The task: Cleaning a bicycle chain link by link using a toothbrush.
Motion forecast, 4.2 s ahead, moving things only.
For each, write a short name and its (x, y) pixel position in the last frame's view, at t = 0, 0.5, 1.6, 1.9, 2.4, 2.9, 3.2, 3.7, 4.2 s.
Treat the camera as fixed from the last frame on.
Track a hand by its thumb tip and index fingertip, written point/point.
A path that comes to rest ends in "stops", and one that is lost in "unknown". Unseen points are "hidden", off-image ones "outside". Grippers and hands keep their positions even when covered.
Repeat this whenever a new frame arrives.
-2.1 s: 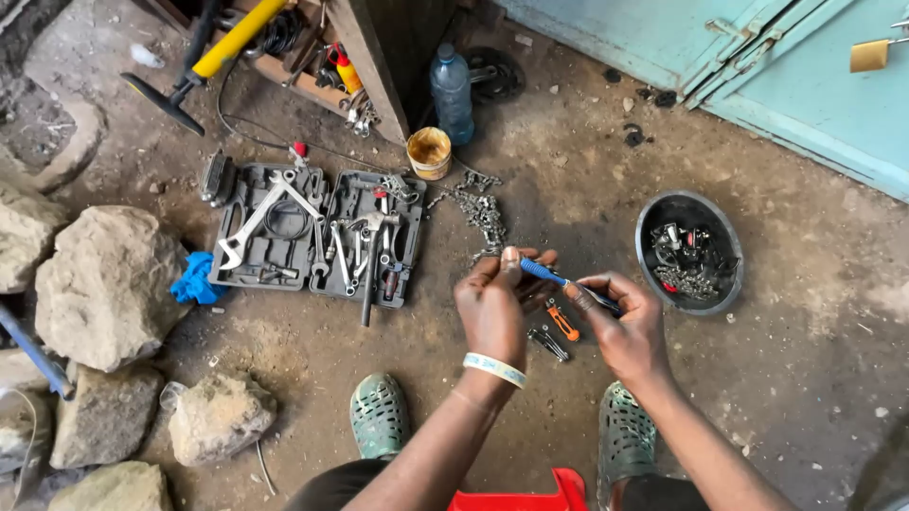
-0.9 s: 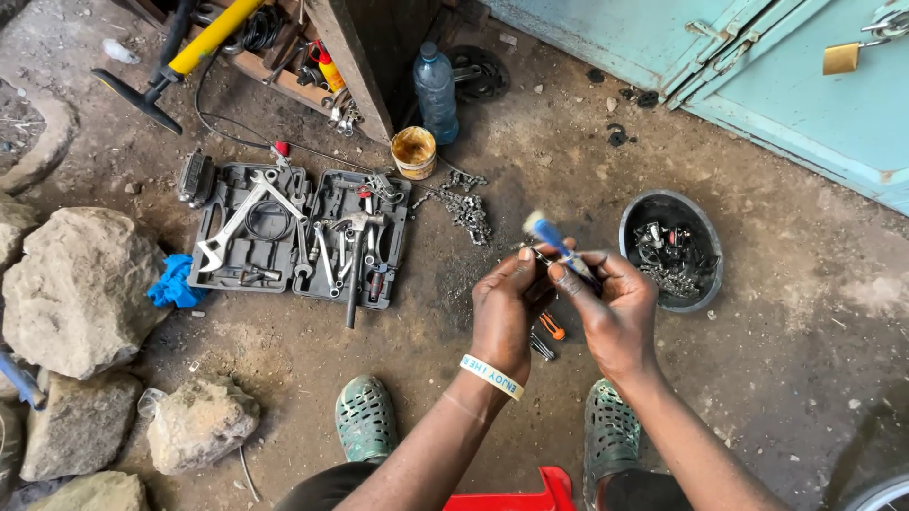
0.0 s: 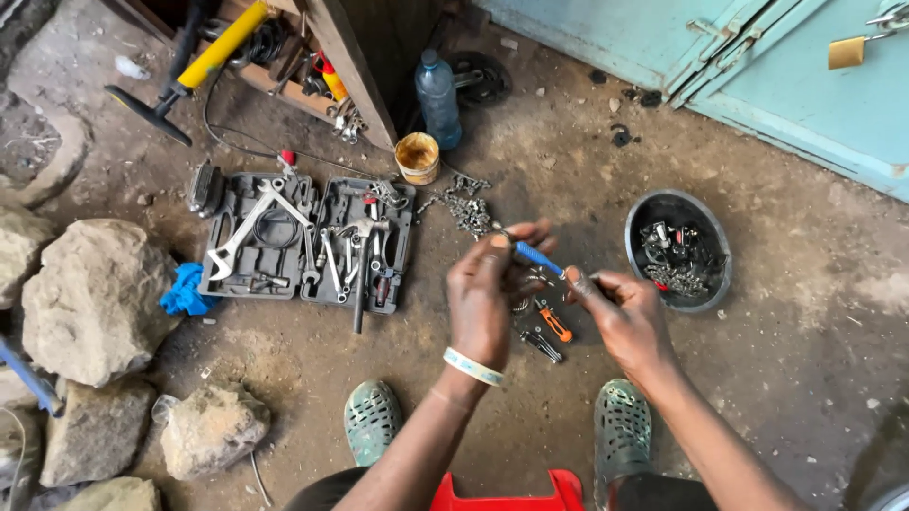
blue toothbrush: (561, 274) (561, 278) (618, 236) (582, 274) (575, 283) (607, 291) (570, 281) (576, 289) (587, 271)
metal bicycle chain: (511, 241) (507, 242) (553, 247) (528, 242) (523, 255) (504, 251) (519, 250) (527, 254) (524, 272)
left hand: (502, 240)/(533, 227) (488, 227)/(518, 215) (549, 245)/(573, 230) (521, 238)/(543, 224) (515, 247)/(556, 247) (479, 232)/(516, 231) (524, 250)/(558, 250) (526, 251)/(560, 253) (481, 243)/(521, 245)
right hand: (568, 273)/(569, 297) (571, 283)/(572, 302) (595, 264)/(593, 263) (592, 283)/(595, 286) (585, 285)/(594, 293) (622, 302)/(619, 310) (582, 278)/(572, 310) (588, 292)/(586, 322) (565, 302)/(568, 266)

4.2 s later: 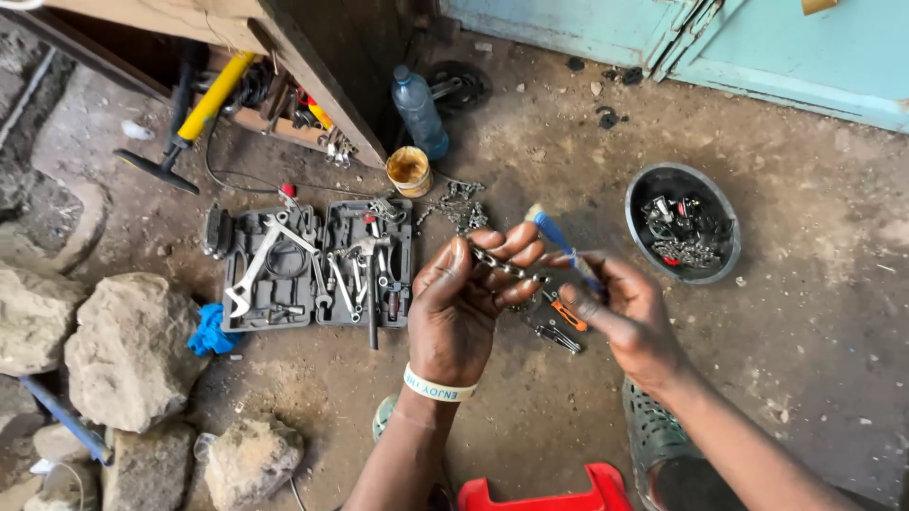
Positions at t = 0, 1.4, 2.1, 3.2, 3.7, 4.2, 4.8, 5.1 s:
blue toothbrush: (572, 255) (626, 213) (560, 286) hidden (580, 258) (551, 285) (563, 286) (568, 287)
metal bicycle chain: (506, 265) (541, 237) (496, 262) (474, 257) (478, 245) (474, 254) (480, 253) (490, 257)
left hand: (459, 243)/(499, 240) (516, 228)/(520, 208) (489, 248)/(491, 249) (466, 238)/(470, 237) (468, 231)/(475, 232) (485, 241)/(490, 257) (488, 240)/(495, 257) (498, 247)/(504, 253)
right hand: (555, 289)/(554, 253) (598, 232)/(586, 226) (570, 294)/(574, 292) (523, 300)/(527, 299) (598, 279)/(592, 265) (578, 304)/(569, 294) (597, 307)/(580, 290) (597, 302)/(582, 289)

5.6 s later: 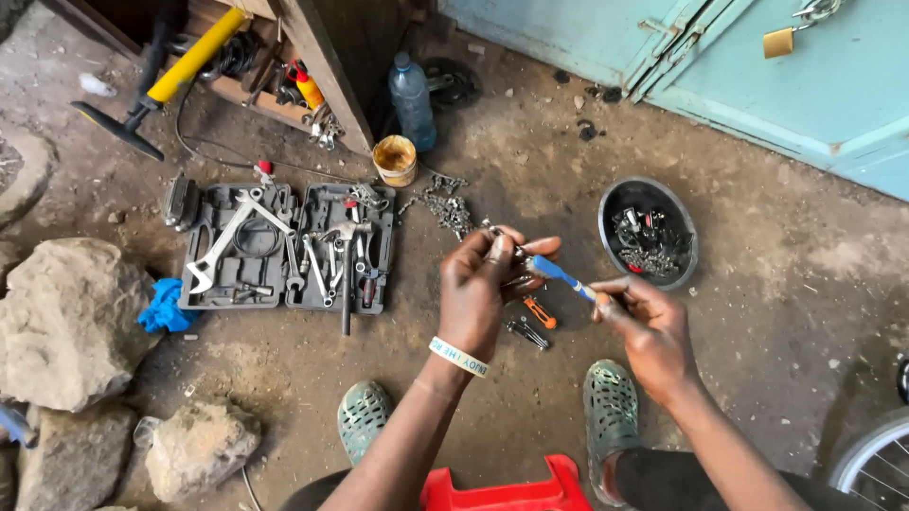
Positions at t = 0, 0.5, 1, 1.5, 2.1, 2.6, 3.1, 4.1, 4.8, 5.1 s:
blue toothbrush: (579, 288) (595, 271) (582, 242) (551, 272) (549, 270) (559, 283) (561, 290) (543, 271) (547, 273) (564, 283)
metal bicycle chain: (517, 251) (528, 248) (518, 225) (495, 231) (494, 230) (498, 244) (494, 238) (498, 233) (499, 230) (478, 236)
left hand: (508, 233)/(522, 239) (504, 222)/(518, 230) (515, 224)/(527, 207) (483, 222)/(494, 218) (496, 234)/(510, 229) (489, 231)/(504, 233) (472, 222)/(485, 222) (501, 238)/(519, 226) (493, 227)/(511, 221) (452, 219)/(467, 206)
right hand: (601, 300)/(588, 286) (613, 291)/(602, 275) (565, 267)/(567, 255) (558, 282)/(556, 281) (559, 281)/(555, 280) (567, 293)/(564, 294) (572, 296)/(567, 299) (554, 281)/(545, 296) (558, 282)/(549, 299) (573, 290)/(568, 298)

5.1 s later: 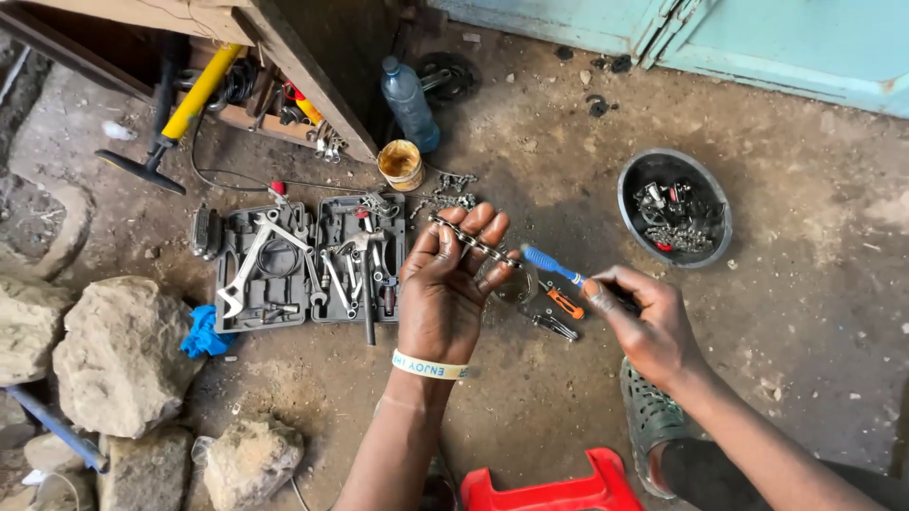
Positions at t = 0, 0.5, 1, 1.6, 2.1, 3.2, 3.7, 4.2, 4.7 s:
blue toothbrush: (577, 280) (585, 242) (555, 269) (556, 270) (564, 274) (570, 279) (557, 274) (546, 270) (572, 264)
metal bicycle chain: (476, 243) (510, 243) (494, 244) (499, 230) (498, 238) (488, 241) (486, 229) (497, 223) (491, 218)
left hand: (447, 228)/(461, 213) (479, 227)/(501, 199) (475, 228)/(502, 202) (497, 231)/(527, 214) (491, 230)/(522, 215) (446, 224)/(470, 206) (515, 249)/(482, 183) (520, 236)/(531, 207) (500, 222)/(495, 183)
right hand: (587, 286)/(582, 295) (558, 276)/(560, 264) (569, 280)/(568, 300) (572, 282)/(568, 313) (578, 283)/(580, 312) (575, 287)/(589, 290) (530, 295)/(533, 295) (554, 276)/(554, 266) (588, 278)/(584, 283)

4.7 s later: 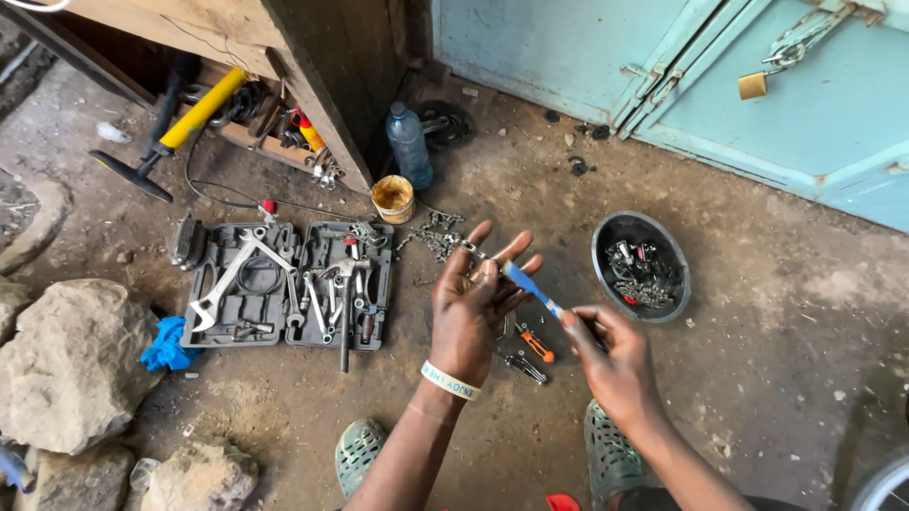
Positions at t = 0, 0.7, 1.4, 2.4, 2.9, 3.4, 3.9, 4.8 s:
blue toothbrush: (552, 307) (570, 312) (587, 308) (545, 295) (552, 314) (565, 314) (547, 287) (557, 330)
metal bicycle chain: (486, 258) (493, 265) (510, 276) (533, 291) (492, 266) (483, 263) (524, 282) (502, 270)
left hand: (494, 262)/(491, 227) (485, 259)/(491, 230) (499, 268)/(517, 245) (518, 273)/(536, 250) (484, 261)/(503, 240) (465, 254)/(482, 226) (519, 277)/(533, 251) (504, 276)/(518, 245)
right hand: (567, 321)/(562, 326) (585, 324)/(582, 323) (602, 315)/(594, 318) (564, 310)/(559, 310) (570, 332)/(566, 334) (584, 333)/(581, 328) (559, 302)/(550, 300) (570, 352)/(568, 353)

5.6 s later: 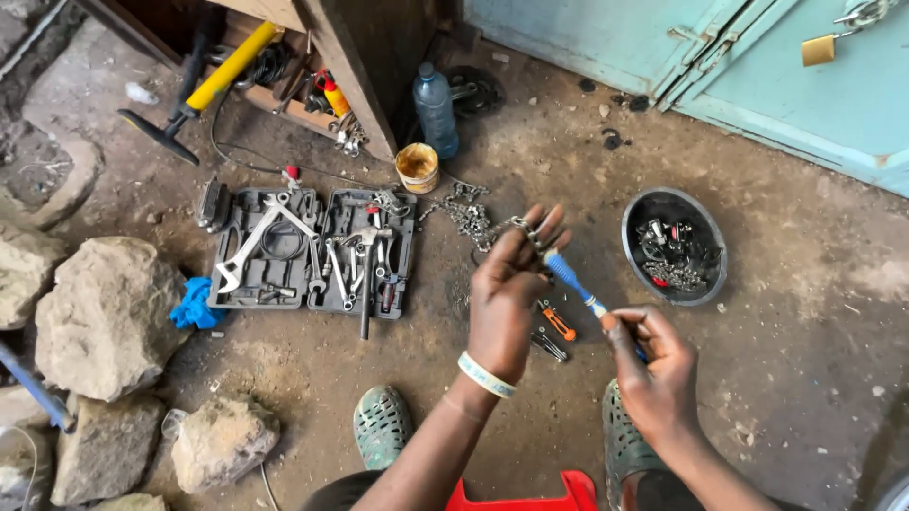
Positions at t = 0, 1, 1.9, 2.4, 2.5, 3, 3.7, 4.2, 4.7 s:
blue toothbrush: (591, 302) (579, 272) (573, 276) (587, 300) (584, 281) (609, 269) (606, 290) (596, 270) (609, 302)
metal bicycle chain: (530, 234) (562, 260) (535, 233) (529, 227) (534, 222) (560, 244) (539, 229) (564, 242) (526, 224)
left hand: (548, 286)/(545, 210) (566, 282)/(575, 226) (540, 259)/(547, 202) (515, 240)/(518, 180) (545, 259)/(547, 196) (577, 277)/(566, 203) (515, 239)/(547, 191) (564, 260)/(594, 213) (499, 233)/(528, 183)
right hand: (607, 325)/(604, 325) (591, 299)/(588, 303) (589, 297)/(592, 312) (603, 321)/(606, 335) (599, 301)/(604, 315) (615, 295)/(611, 302) (621, 313)/(617, 315) (612, 291)/(609, 298) (626, 319)/(624, 324)

